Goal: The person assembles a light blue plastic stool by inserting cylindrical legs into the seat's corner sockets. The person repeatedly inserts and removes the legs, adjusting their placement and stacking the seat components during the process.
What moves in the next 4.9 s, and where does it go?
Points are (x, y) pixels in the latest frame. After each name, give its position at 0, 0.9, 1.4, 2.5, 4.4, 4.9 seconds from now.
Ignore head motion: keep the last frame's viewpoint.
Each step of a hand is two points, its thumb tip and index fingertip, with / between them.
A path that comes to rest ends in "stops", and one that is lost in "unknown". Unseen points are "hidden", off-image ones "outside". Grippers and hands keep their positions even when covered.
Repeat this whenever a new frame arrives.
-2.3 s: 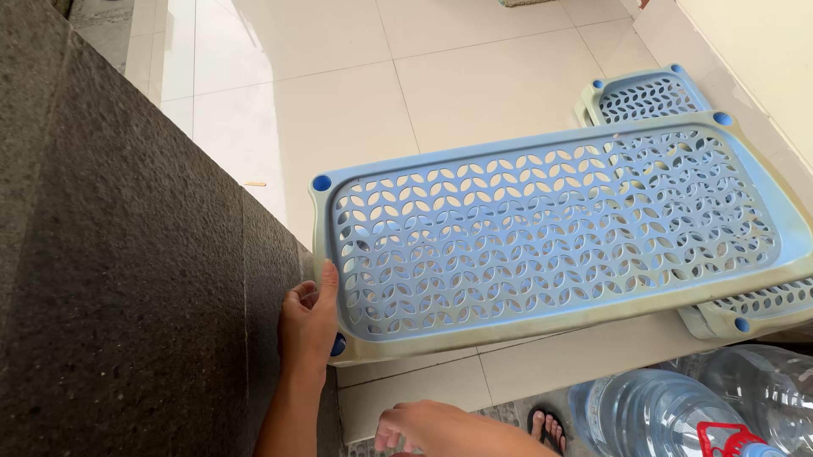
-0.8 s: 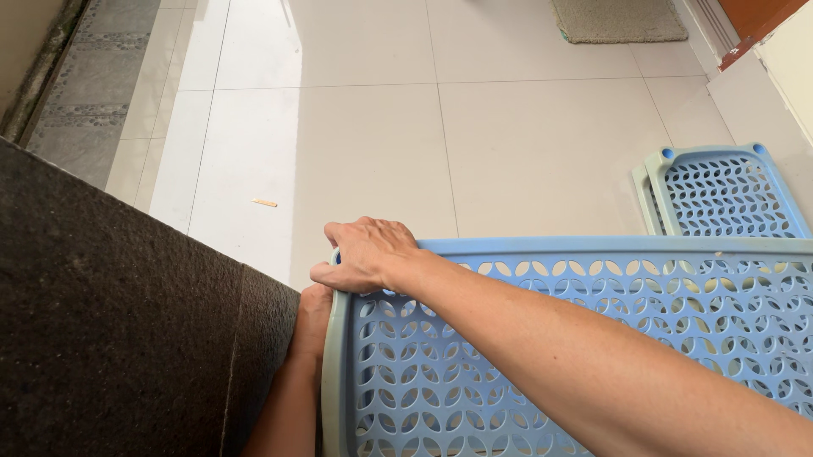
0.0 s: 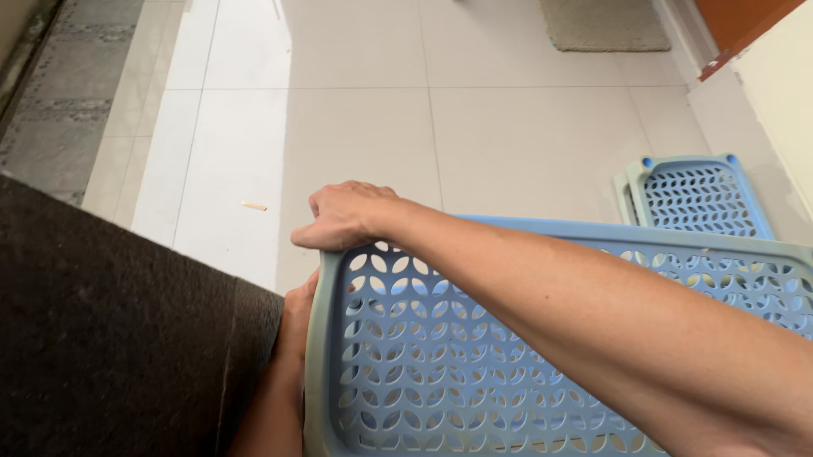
light blue perforated plastic tray: (559, 362) (596, 360) (585, 350) (518, 332) (525, 305) (797, 275)
left hand: (348, 302)/(351, 297) (369, 344)/(363, 342) (360, 340)/(363, 343) (301, 309)/(290, 329) (356, 272)/(327, 287) (685, 162)/(634, 127)
right hand: (318, 267)/(340, 257) (473, 262)/(474, 232) outside outside/(808, 295) outside outside

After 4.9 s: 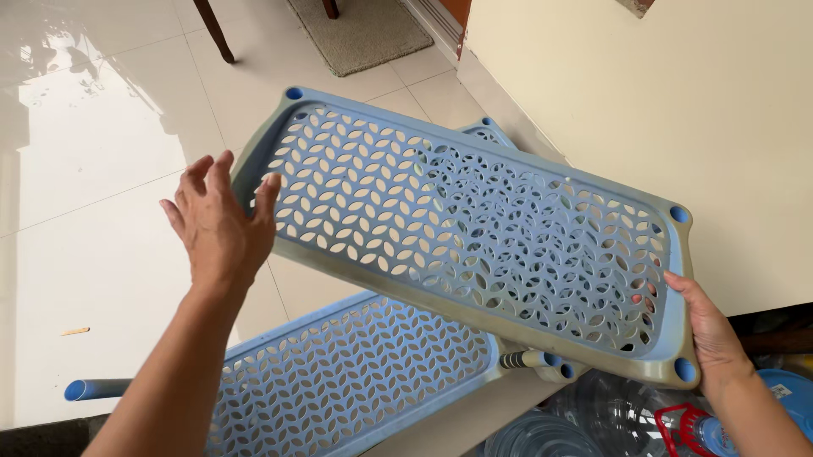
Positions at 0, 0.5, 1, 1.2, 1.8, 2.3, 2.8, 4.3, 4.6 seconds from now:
light blue perforated plastic tray: (467, 228) (570, 194) (560, 216) (551, 219) (522, 224) stops
plastic tube leg with black tape bands: (531, 362) (531, 362) (531, 362) (531, 362) (531, 362) (531, 362) (528, 367) (656, 257) (640, 256)
left hand: (270, 185)/(229, 164) (533, 238)/(521, 205) (563, 264)/(543, 235) (559, 271)/(538, 243) (558, 297)/(534, 272) (554, 303)/(530, 285) (488, 380)/(493, 350) (566, 331)/(554, 298) (571, 334)/(559, 303)
right hand: (667, 275)/(646, 276) (702, 296)/(690, 285) (668, 291)/(667, 289) (654, 302)/(653, 301) (623, 326)/(619, 325) (614, 343)/(641, 343) (514, 384)/(527, 353) (672, 287)/(684, 270) (663, 287)/(665, 270)

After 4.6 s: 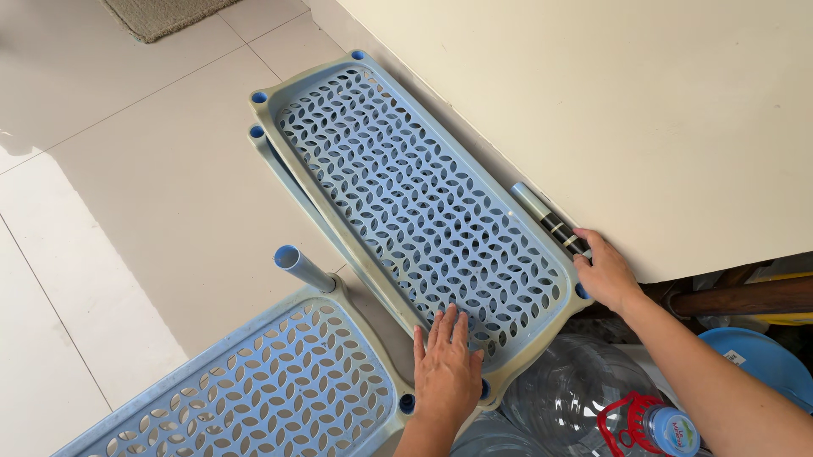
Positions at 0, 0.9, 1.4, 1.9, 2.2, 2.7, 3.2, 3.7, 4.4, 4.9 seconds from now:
plastic tube leg with black tape bands: (551, 222) hidden hidden hidden hidden hidden (551, 240) (552, 228) (441, 275) (441, 275)
light blue plastic tube leg: (305, 269) (305, 269) (312, 275) (303, 232) (416, 193) (484, 205) (410, 266) stops
left hand: (475, 358)/(458, 317) (324, 334)/(299, 320) (315, 309)/(298, 282) (320, 308)/(304, 277) (339, 283)/(314, 254) (415, 292)/(400, 259) (461, 311)/(459, 268) (467, 307)/(445, 276) (434, 328)/(411, 301) (302, 414)/(292, 394)
right hand: (578, 258)/(578, 235) (362, 306)/(358, 284) (292, 297)/(307, 283) (281, 267)/(290, 254) (414, 223)/(427, 211) (500, 239)/(509, 207) (600, 264)/(604, 269) (596, 269)/(595, 276) (502, 355)/(505, 353) (369, 398)/(366, 394)

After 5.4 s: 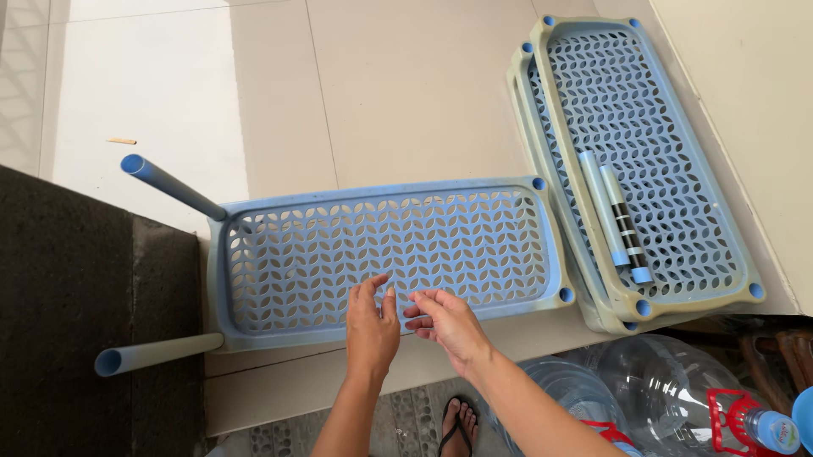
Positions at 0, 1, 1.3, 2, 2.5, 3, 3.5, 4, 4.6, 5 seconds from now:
light blue plastic tube leg: (159, 353) (169, 317) (163, 323) (176, 327) (167, 324) (169, 327) (186, 331) (182, 321) (169, 339) (379, 268)
left hand: (390, 292)/(384, 280) (231, 327)/(203, 309) (219, 318)/(212, 308) (231, 330)/(226, 317) (214, 314)/(224, 309) (202, 321)/(222, 320) (215, 320)/(225, 326) (224, 322)/(240, 332) (250, 319)/(232, 299) (306, 289)/(290, 273)
right hand: (419, 294)/(410, 301) (192, 334)/(197, 307) (188, 333)/(183, 312) (204, 337)/(188, 325) (183, 340)/(183, 317) (185, 338)/(196, 324) (197, 343)/(192, 331) (164, 312)/(190, 334) (186, 345)/(184, 337) (368, 280)/(380, 260)

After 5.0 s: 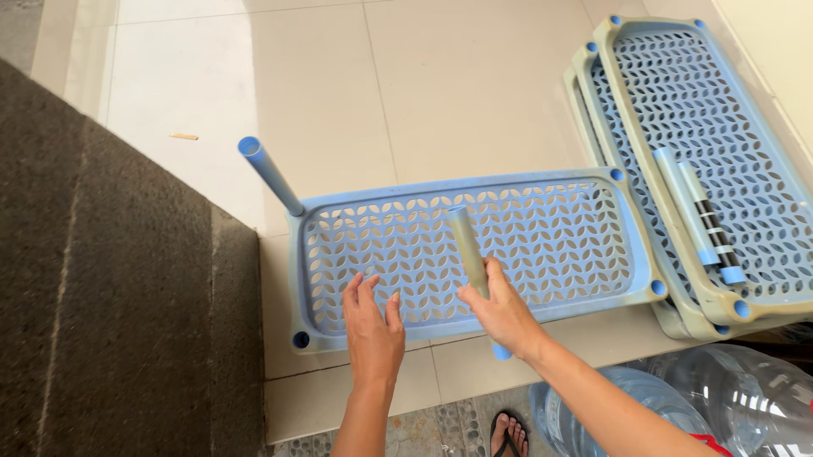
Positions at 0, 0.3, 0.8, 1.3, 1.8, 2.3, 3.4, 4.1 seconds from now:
light blue plastic tube leg: (476, 277) (645, 261) (725, 238) (740, 246) stops
light blue plastic tube leg: (272, 176) (272, 176) (272, 176) (272, 176) (272, 176) (277, 183) (334, 181) (676, 248)
left hand: (393, 297)/(374, 279) (513, 275)/(496, 259) (648, 264)/(627, 252) (542, 238)/(528, 231) (347, 248)/(321, 237) (310, 221)/(296, 215) (317, 231)/(295, 214) (535, 260)/(520, 234)
right hand: (461, 290)/(468, 268) (630, 267)/(640, 252) (733, 251)/(743, 233) (654, 227)/(647, 215) (397, 227)/(391, 219) (262, 204)/(285, 188) (317, 208)/(336, 198) (659, 238)/(664, 227)

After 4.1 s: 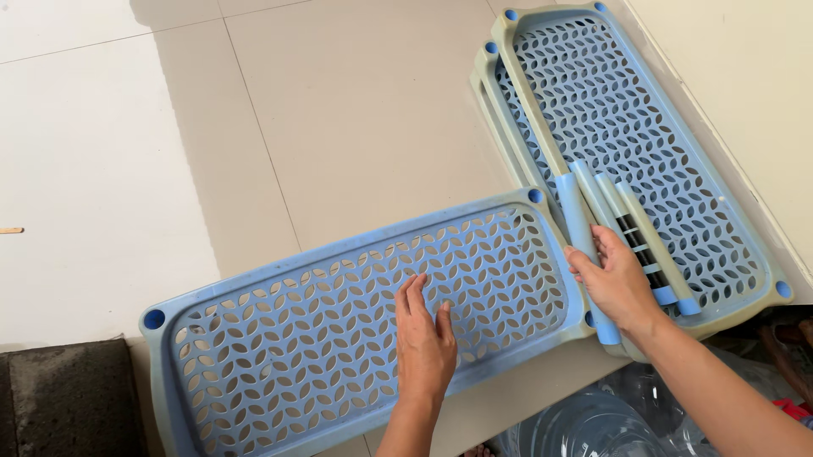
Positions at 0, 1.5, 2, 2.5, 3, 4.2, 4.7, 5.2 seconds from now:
plastic tube leg with black tape bands: (633, 237) (633, 237) (625, 233) (650, 263) (582, 335) (705, 324) (682, 315) (653, 297)
light blue plastic tube leg: (586, 258) (663, 240) stops
left hand: (440, 305)/(420, 277) (593, 291)/(576, 273) (597, 312)/(582, 294) (580, 333)/(567, 316) (619, 349)/(595, 327) (546, 387)/(521, 342) (570, 364)/(545, 322) (575, 366)/(559, 304)
right hand: (567, 250)/(573, 232) (628, 274)/(617, 257) (655, 288)/(665, 270) (683, 316)/(697, 306) (646, 422)/(623, 381) (692, 322)/(690, 322) (683, 309)/(682, 304) (633, 306)/(647, 302)

